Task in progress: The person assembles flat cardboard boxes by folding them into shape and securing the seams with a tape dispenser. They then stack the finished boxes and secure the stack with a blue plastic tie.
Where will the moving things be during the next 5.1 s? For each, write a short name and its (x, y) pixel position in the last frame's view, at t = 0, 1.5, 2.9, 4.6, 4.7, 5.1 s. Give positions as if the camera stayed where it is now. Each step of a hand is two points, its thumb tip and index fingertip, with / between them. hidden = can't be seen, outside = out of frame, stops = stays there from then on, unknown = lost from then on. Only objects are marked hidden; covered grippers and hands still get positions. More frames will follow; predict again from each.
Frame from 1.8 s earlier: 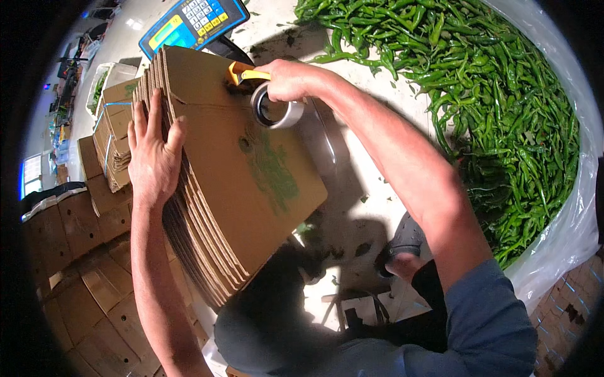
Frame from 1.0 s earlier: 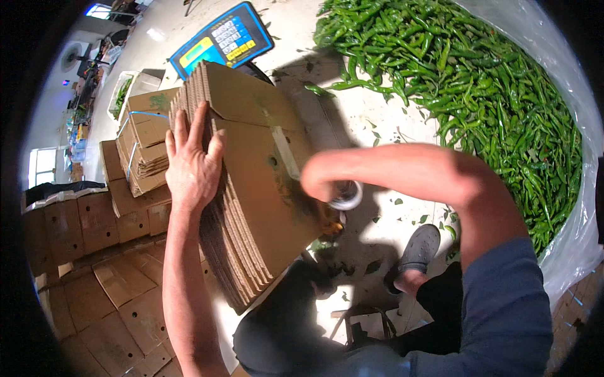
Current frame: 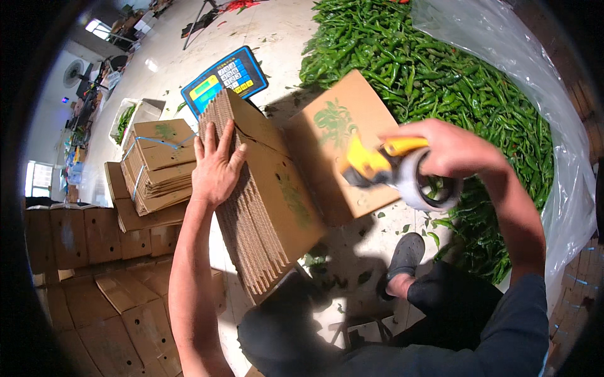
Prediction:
yellow tape dispenser: (396, 170) (328, 221) (289, 129) (356, 266) (354, 263) (311, 244)
stack of flat cardboard boxes: (262, 193) (260, 193) (256, 194) (254, 199) (255, 196) (245, 192)
flat cardboard box with green print: (278, 179) (295, 174) (340, 156) stops
flat cardboard box with green print: hidden hidden (270, 184) (272, 185) (274, 184) (268, 167)
left hand: (245, 148)/(229, 122) (236, 148)/(235, 119) (228, 156)/(224, 129) (245, 149)/(234, 121) (246, 149)/(234, 121) (252, 150)/(233, 122)
right hand: (416, 170)/(383, 142) (324, 211)/(320, 214) (300, 132)/(297, 124) (363, 256)/(338, 270) (363, 253)/(330, 264) (337, 238)/(275, 210)

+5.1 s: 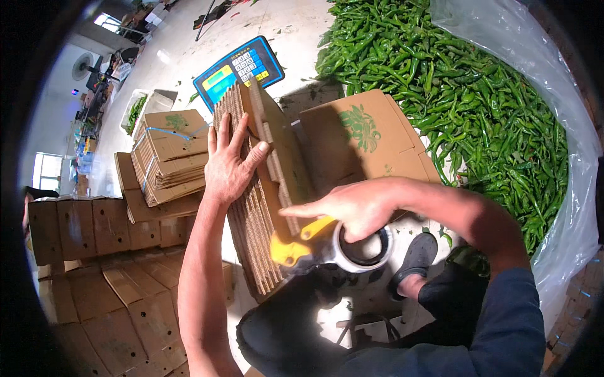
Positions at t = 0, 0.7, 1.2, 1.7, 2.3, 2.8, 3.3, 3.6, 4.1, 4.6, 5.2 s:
yellow tape dispenser: (326, 245) (312, 133) (296, 163) (323, 214) (335, 214) (275, 254) (350, 191) (306, 152) (288, 161) (311, 201) (321, 219)
stack of flat cardboard boxes: (257, 188) (267, 188) (259, 194) (259, 194) (261, 195) (248, 182) (245, 201) (251, 195) (252, 198) (249, 202) (248, 197)
flat cardboard box with green print: (283, 165) (363, 152) (363, 152) (363, 152) (363, 152) (363, 152) hidden hidden hidden hidden hidden
flat cardboard box with green print: hidden (283, 178) (274, 185) (272, 187) (273, 188) (257, 166) (327, 173) (340, 163) stops
left hand: (264, 145)/(244, 116) (240, 150)/(235, 120) (234, 150)/(232, 122) (236, 150)/(233, 121) (233, 149)/(234, 121) (236, 152)/(228, 125) (218, 159)/(213, 134) (225, 157)/(219, 129) (221, 158)/(216, 130) (223, 156)/(219, 128) (228, 158)/(224, 127)
right hand: (352, 239)/(288, 209) (317, 141)/(314, 129) (309, 162)/(300, 156) (338, 207)/(327, 206) (346, 204)/(341, 204) (304, 239)/(254, 236) (369, 191)/(340, 171) (312, 160)/(310, 138) (298, 164)/(287, 155) (326, 194)/(315, 192) (338, 214)/(306, 208)

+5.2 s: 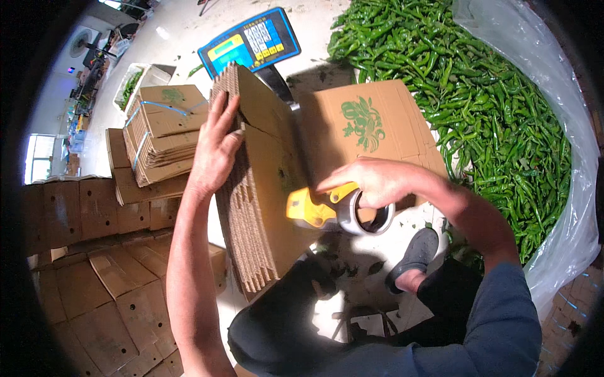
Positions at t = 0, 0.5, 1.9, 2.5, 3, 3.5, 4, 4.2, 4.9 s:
yellow tape dispenser: (338, 209) (327, 248) (323, 188) (342, 255) (325, 254) (326, 136) (293, 152) (321, 222) (348, 262)
flat cardboard box with green print: (274, 170) (304, 137) (370, 150) (370, 150) (370, 150) hidden hidden hidden hidden
flat cardboard box with green print: hidden (269, 170) (281, 172) (279, 173) (290, 144) (363, 155) stops
left hand: (236, 133)/(235, 96) (252, 125)/(241, 96) (241, 124)/(242, 90) (239, 132)/(241, 92) (254, 128)/(241, 93) (240, 126)/(240, 93) (232, 130)/(237, 99) stops
right hand: (357, 204)/(322, 195) (360, 225)/(320, 216) (339, 184)/(330, 181) (354, 242)/(334, 247) (349, 241)/(310, 238) (331, 146)/(329, 129) (311, 159)/(300, 151) (333, 214)/(320, 207) (358, 250)/(336, 253)

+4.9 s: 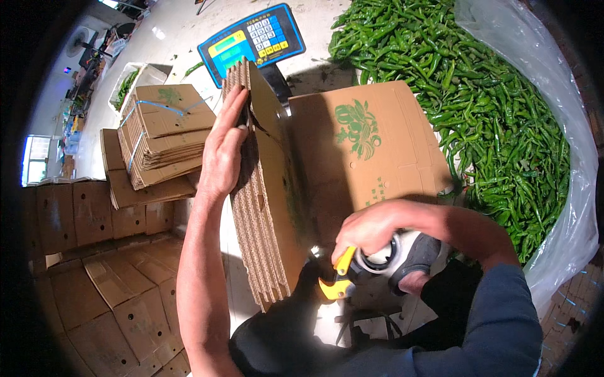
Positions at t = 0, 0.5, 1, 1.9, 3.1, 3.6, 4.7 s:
yellow tape dispenser: (354, 266) (338, 267) (303, 136) (310, 190) (348, 210) (275, 144) (308, 226)
stack of flat cardboard boxes: (264, 184) (254, 188) (255, 188) (262, 186) (249, 190) (246, 190) (244, 192)
flat cardboard box with green print: (277, 174) (326, 148) (360, 161) (360, 161) hidden hidden hidden
flat cardboard box with green print: hidden (262, 184) (266, 183) (272, 182) (347, 184) (344, 170) (344, 170)
left hand: (235, 132)/(240, 96) (242, 133)/(233, 96) (231, 138)/(225, 99) (232, 134)/(226, 98) (223, 129)/(219, 102) (217, 132)/(212, 107) (217, 129)/(207, 106)
right hand: (364, 253)/(342, 257) (362, 251)/(346, 240) (314, 138)/(308, 118) (318, 188)/(317, 186) (365, 215)/(355, 207) (290, 143)/(287, 122) (324, 223)/(308, 219)

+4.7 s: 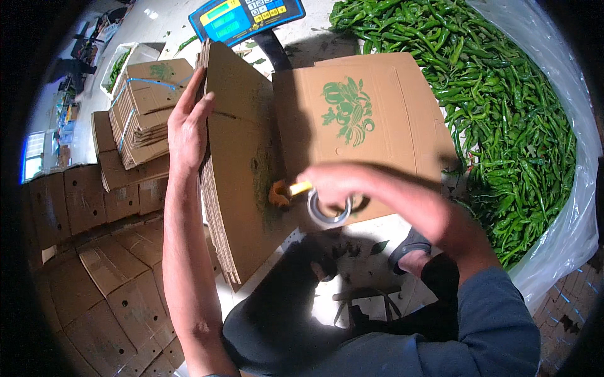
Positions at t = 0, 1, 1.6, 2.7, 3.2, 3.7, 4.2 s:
yellow tape dispenser: (310, 198) (263, 274) (339, 222) (269, 110) (275, 154) (299, 185) (312, 234)
stack of flat cardboard boxes: (241, 160) (244, 131) (246, 156) (236, 160) (231, 172) (233, 162) (238, 165)
flat cardboard box with green print: (247, 158) (231, 135) (339, 127) (349, 143) stops
flat cardboard box with green print: hidden hidden (255, 151) (243, 158) (239, 168) (240, 161) (246, 162)
left hand: (211, 91)/(202, 69) (221, 86)/(223, 62) (220, 93)/(215, 64) (202, 101)/(193, 78) (199, 101)/(193, 82) (202, 98)/(194, 79) (213, 89)/(208, 73)
right hand: (327, 195)/(310, 190) (292, 250)/(249, 243) (365, 215)/(356, 197) (285, 116)/(288, 86) (295, 158)/(282, 135) (313, 178)/(298, 178) (325, 222)/(323, 221)

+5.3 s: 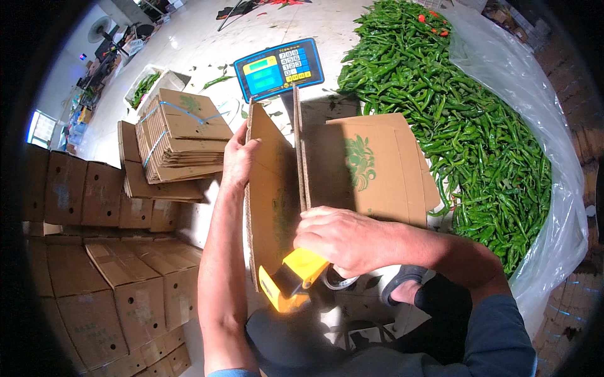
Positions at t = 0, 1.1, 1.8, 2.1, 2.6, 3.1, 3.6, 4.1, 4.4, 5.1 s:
yellow tape dispenser: (302, 278) (283, 167) (303, 241) (301, 218) (340, 280) (356, 296) (370, 293) stops
stack of flat cardboard boxes: hidden hidden hidden hidden hidden hidden hidden hidden (381, 182) (277, 182)
flat cardboard box with green print: (302, 160) (343, 189) (343, 189) (343, 189) (343, 189) (343, 189) (343, 189) (343, 189) (392, 186) hidden
flat cardboard box with green print: (272, 188) (257, 199) (258, 196) (257, 198) (264, 201) (252, 188) (355, 196) (340, 192) (334, 195) hidden
left hand: (259, 139)/(253, 119) (240, 145)/(243, 135) (246, 141)/(249, 129) (247, 141)/(249, 130) (250, 139)/(254, 133) (232, 127)/(231, 126) (381, 152)/(364, 141) (355, 189)/(353, 167) (330, 187)/(311, 167) (255, 221)/(255, 209)
right hand: (325, 258)/(310, 247) (292, 172)/(293, 149) (316, 244)/(299, 223) (316, 218)/(307, 216) (351, 271)/(340, 273) (372, 295)/(369, 291) (431, 182)/(432, 179) (414, 158)/(420, 165) (437, 147)/(425, 152) (312, 161)/(323, 155)

